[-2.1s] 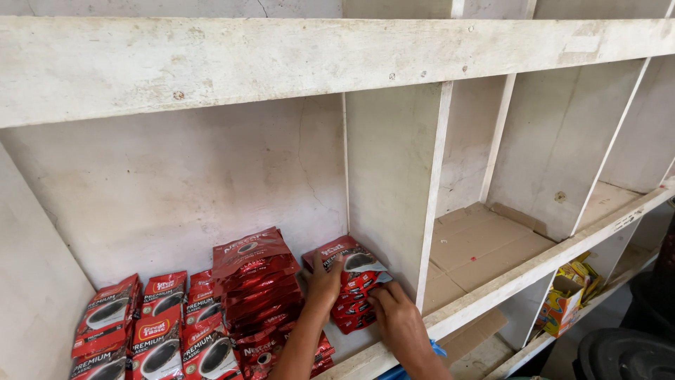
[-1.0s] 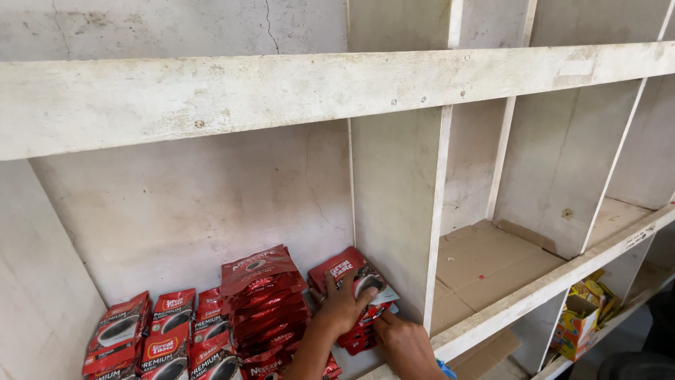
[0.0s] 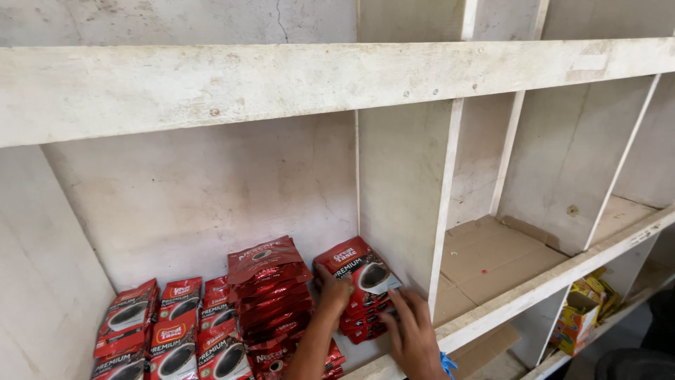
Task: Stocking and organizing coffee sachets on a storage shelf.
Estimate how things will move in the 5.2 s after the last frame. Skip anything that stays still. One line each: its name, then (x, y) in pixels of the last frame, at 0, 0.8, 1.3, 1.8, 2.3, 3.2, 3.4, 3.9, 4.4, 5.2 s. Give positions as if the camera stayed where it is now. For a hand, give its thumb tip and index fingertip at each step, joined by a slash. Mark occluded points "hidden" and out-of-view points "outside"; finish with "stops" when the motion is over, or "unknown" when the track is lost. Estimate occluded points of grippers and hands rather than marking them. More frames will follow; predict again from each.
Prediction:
stack of large red Great Taste coffee pouches: (360, 282) (358, 287) (347, 283) (342, 285) (347, 285) stops
left hand: (349, 276)/(314, 264) (361, 286)/(317, 269) (359, 286)/(311, 271) (332, 275)/(311, 268) (331, 276)/(310, 268) (334, 271)/(310, 272) (335, 271)/(311, 271) (330, 289)/(309, 277) (342, 333)/(341, 330) (354, 339)/(352, 336)
right hand: (382, 318)/(391, 294) (405, 321)/(397, 321) (365, 290)/(362, 271) (338, 279)/(335, 259) (341, 255)/(338, 244) (371, 338)/(371, 326) (363, 346)/(368, 329) (361, 344)/(365, 329) (363, 340)/(367, 327) (370, 342)/(370, 326)

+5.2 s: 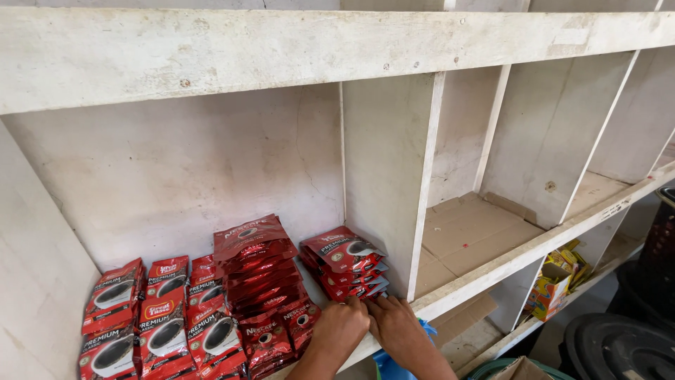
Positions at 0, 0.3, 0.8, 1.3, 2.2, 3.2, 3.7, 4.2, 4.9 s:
left hand: (351, 318)/(349, 315) (351, 319)/(349, 315) (346, 325)/(344, 317) (330, 257)/(311, 251) (332, 254)/(317, 249) (376, 265)/(367, 245) (339, 235)/(315, 225) (323, 225)/(306, 222) (332, 234)/(310, 228)
right hand: (368, 320)/(367, 305) (369, 289)/(367, 273) (345, 308)/(329, 273) (341, 326)/(333, 272) (364, 294)/(368, 265) (385, 289)/(383, 265) (380, 295)/(373, 262) (365, 296)/(371, 277) (347, 301)/(346, 261)

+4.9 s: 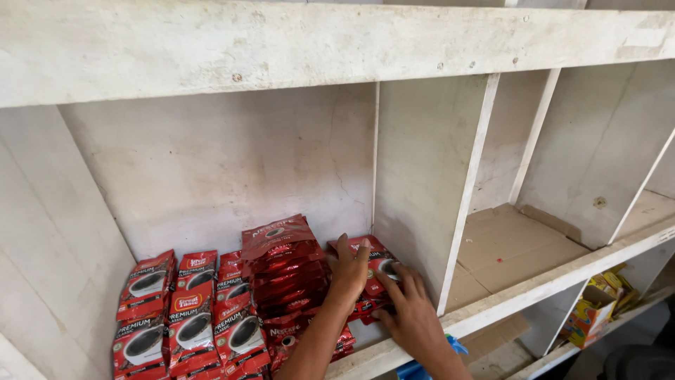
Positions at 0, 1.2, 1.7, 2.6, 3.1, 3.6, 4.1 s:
left hand: (365, 242)/(341, 235) (370, 251)/(341, 251) (358, 246)/(340, 247) (355, 248)/(348, 261) (352, 248)/(356, 262) (354, 249)/(356, 262) (355, 247)/(335, 252)
right hand: (378, 312)/(379, 271) (377, 301)/(374, 270) (360, 330)/(355, 307) (371, 319)/(369, 294) (399, 298)/(384, 261) (391, 295)/(371, 266) (404, 289)/(399, 260)

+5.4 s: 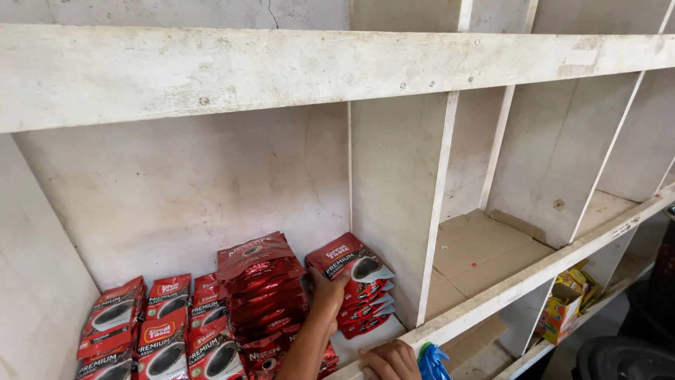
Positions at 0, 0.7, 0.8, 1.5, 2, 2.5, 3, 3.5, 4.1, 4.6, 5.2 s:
stack of large red Great Taste coffee pouches: (354, 281) (342, 284) (342, 282) (344, 280) (355, 283) (353, 283) (358, 294) stops
left hand: (348, 272)/(312, 266) (350, 274)/(312, 265) (345, 277)/(311, 264) (341, 284)/(312, 260) (337, 277)/(311, 266) (350, 294)/(324, 274) (279, 235)/(279, 235) (298, 260)/(287, 247) (298, 254)/(289, 245) (307, 305)/(311, 261) (306, 279)/(300, 249)
right hand: (364, 360)/(366, 346) (358, 276)/(352, 258) (350, 268)/(343, 247) (365, 281)/(360, 263) (386, 333)/(381, 326) (381, 331)/(378, 326) (378, 335)/(377, 331) (380, 338)/(380, 334) (381, 340)/(380, 335) (380, 343)/(378, 337) (384, 346)/(383, 342)

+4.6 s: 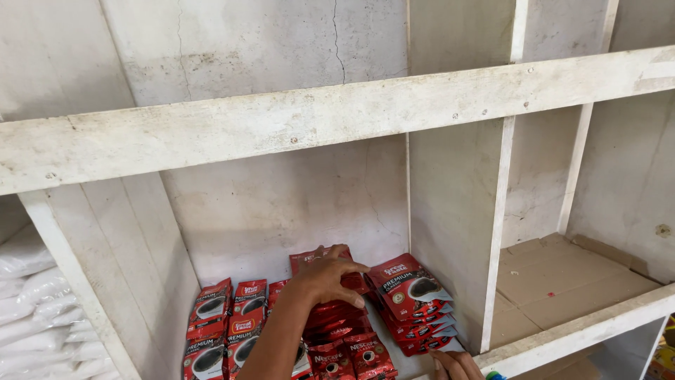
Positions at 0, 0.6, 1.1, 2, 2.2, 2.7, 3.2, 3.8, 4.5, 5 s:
small red Great Taste coffee sachet: (244, 343) (244, 343) (244, 343) (244, 343) (244, 343) (244, 343) (244, 343) (245, 357) (247, 356) (259, 358)
left hand: (363, 307)/(367, 268) (363, 282)/(358, 255) outside/(350, 376) outside outside/(231, 364) (246, 332)/(230, 308) outside outside outside outside
right hand: (436, 357)/(434, 350) (441, 365)/(440, 360) outside/(397, 357) outside/(289, 369) outside/(281, 353) outside/(286, 353) outside/(331, 373) (236, 364)/(234, 342) outside outside

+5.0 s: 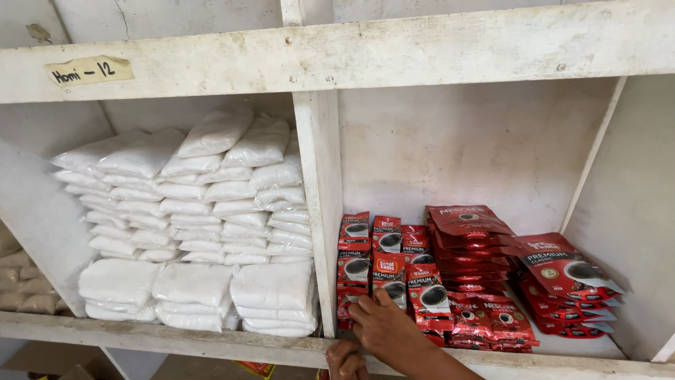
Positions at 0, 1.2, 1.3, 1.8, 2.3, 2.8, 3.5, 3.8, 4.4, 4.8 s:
small red Great Taste coffee sachet: (389, 283) (387, 311) (388, 317) (388, 317) (388, 317) (391, 299) (393, 276) stops
left hand: (359, 350)/(358, 357) (356, 345)/(358, 347) (359, 343)/(360, 337) (364, 337)/(364, 323) (366, 326)/(357, 303) (368, 291)/(373, 260) (395, 332)/(390, 264) (389, 335)/(399, 265) (406, 338)/(398, 268) (413, 325)/(391, 275)
right hand: (367, 334)/(369, 329) (367, 319)/(367, 317) (371, 285)/(362, 277) (368, 261)/(358, 251) (367, 273)/(363, 267) (400, 269)/(400, 274) (436, 261)/(434, 251) (440, 340)/(450, 306) (428, 342)/(446, 299) (424, 328)/(437, 298)

